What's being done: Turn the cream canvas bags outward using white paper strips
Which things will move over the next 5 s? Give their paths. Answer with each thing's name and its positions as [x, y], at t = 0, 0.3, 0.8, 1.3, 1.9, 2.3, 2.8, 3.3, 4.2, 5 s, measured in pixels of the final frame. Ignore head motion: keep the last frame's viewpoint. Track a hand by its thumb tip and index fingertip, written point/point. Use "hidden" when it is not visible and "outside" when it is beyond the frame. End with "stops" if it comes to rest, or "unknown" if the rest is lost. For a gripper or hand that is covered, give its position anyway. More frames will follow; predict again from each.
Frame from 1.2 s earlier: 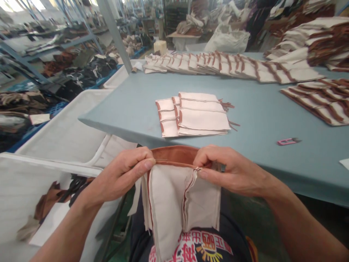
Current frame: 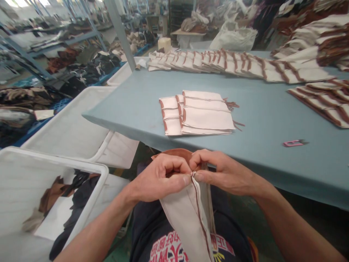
cream canvas bag with brown lining: [188, 206] [191, 206] [187, 211] [182, 213] [185, 219] [184, 222] [182, 217] [183, 214] [183, 214] [174, 210]
left hand: [194, 182]/[185, 186] [192, 179]/[186, 186] [187, 183]/[183, 194] [184, 181]/[177, 195] [179, 182]/[178, 198] [182, 190]/[177, 198] [184, 186]/[177, 196] [180, 181]/[183, 196] [177, 181]/[178, 192] [172, 173]/[165, 185]
right hand: [190, 176]/[195, 176] [193, 176]/[196, 175] [195, 181]/[197, 183] [190, 184]/[191, 181] [192, 182]/[191, 186] [190, 185]/[191, 189] [190, 182]/[189, 180] [195, 180]/[192, 191] [191, 180]/[188, 187] [197, 162]/[191, 160]

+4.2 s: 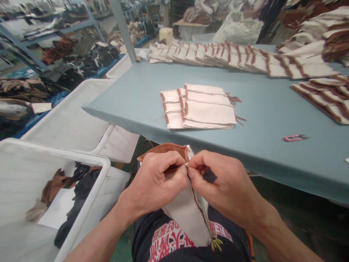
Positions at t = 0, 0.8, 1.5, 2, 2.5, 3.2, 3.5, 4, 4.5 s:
cream canvas bag with brown lining: [187, 200] [178, 196] [173, 204] [174, 198] [167, 221] [189, 221] [204, 213] [209, 197] [214, 194]
left hand: [180, 170]/[181, 180] [175, 162]/[168, 173] [171, 161]/[163, 168] [190, 161]/[171, 160] [184, 176]/[159, 179] [169, 175]/[168, 186] [178, 160]/[178, 175] [182, 161]/[184, 171] [189, 168]/[199, 172]
right hand: [194, 169]/[191, 176] [201, 152]/[194, 150] [181, 165]/[182, 167] [197, 159]/[196, 164] [200, 169]/[198, 173] [198, 173]/[193, 179] [201, 165]/[205, 170] [209, 165]/[208, 167] [205, 168]/[208, 170]

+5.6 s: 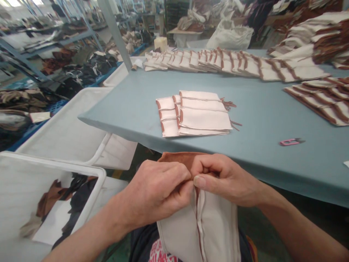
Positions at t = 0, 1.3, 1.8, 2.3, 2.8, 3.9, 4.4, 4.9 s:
cream canvas bag with brown lining: [199, 217] [180, 210] [184, 211] [184, 213] [178, 209] [182, 207] [181, 205] [179, 205]
left hand: [184, 179]/[180, 193] [182, 175]/[155, 181] [168, 178]/[155, 188] [160, 178]/[141, 191] [162, 161]/[146, 171] [162, 156]/[147, 164] [162, 155]/[148, 165] [165, 158]/[149, 164]
right hand: [189, 181]/[204, 187] [214, 169]/[223, 180] [212, 176]/[229, 185] [215, 174]/[235, 186] [198, 153]/[210, 164] [194, 151]/[206, 158] [191, 151]/[202, 157] [191, 152]/[202, 159]

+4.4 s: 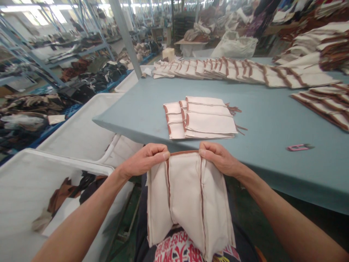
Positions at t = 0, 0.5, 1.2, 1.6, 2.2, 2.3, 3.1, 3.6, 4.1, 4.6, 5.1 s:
cream canvas bag with brown lining: [188, 200] [186, 201] [184, 203] [186, 204] [182, 202] [184, 200] [190, 191] [190, 190] [189, 180] [215, 186] [211, 207]
left hand: [171, 153]/[157, 162] [174, 156]/[158, 161] [152, 176]/[136, 186] [153, 176]/[140, 186] [137, 167]/[128, 177] [138, 167]/[129, 177] [143, 151]/[152, 174] [163, 137]/[174, 170] [161, 140]/[168, 167] [193, 163]/[190, 170] [198, 190]/[184, 198]
right hand: [197, 150]/[208, 157] [198, 152]/[208, 159] [203, 172]/[213, 174] [207, 174]/[220, 176] [240, 157]/[196, 162] [238, 156]/[189, 163] [214, 130]/[210, 145] [223, 130]/[219, 146] [223, 126]/[217, 145] [224, 130]/[199, 152] [210, 150]/[192, 170]

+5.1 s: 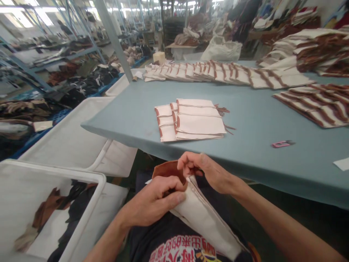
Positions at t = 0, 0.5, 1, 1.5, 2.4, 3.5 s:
cream canvas bag with brown lining: [199, 210] [192, 218] [187, 219] [187, 211] [191, 211] [187, 210]
left hand: [187, 193]/[173, 202] [175, 200]/[173, 200] [172, 198]/[169, 203] [175, 193]/[175, 200] [179, 189]/[179, 198] [176, 194]/[171, 199]
right hand: [196, 153]/[181, 173] [178, 193]/[189, 195] [174, 192]/[184, 193] [180, 189]/[182, 191] [185, 188]/[190, 191] [173, 183]/[186, 188]

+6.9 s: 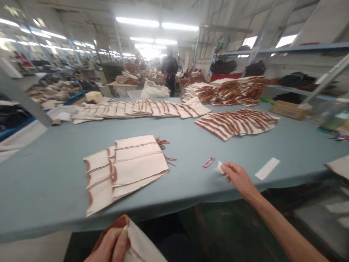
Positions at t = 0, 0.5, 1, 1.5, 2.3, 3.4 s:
white paper strip: [220, 168] [147, 215] [146, 244] outside outside outside
right hand: [216, 164]/[219, 172] [128, 220]/[135, 231] [136, 243]/[140, 261] [156, 239]/[161, 249] outside [118, 258]/outside

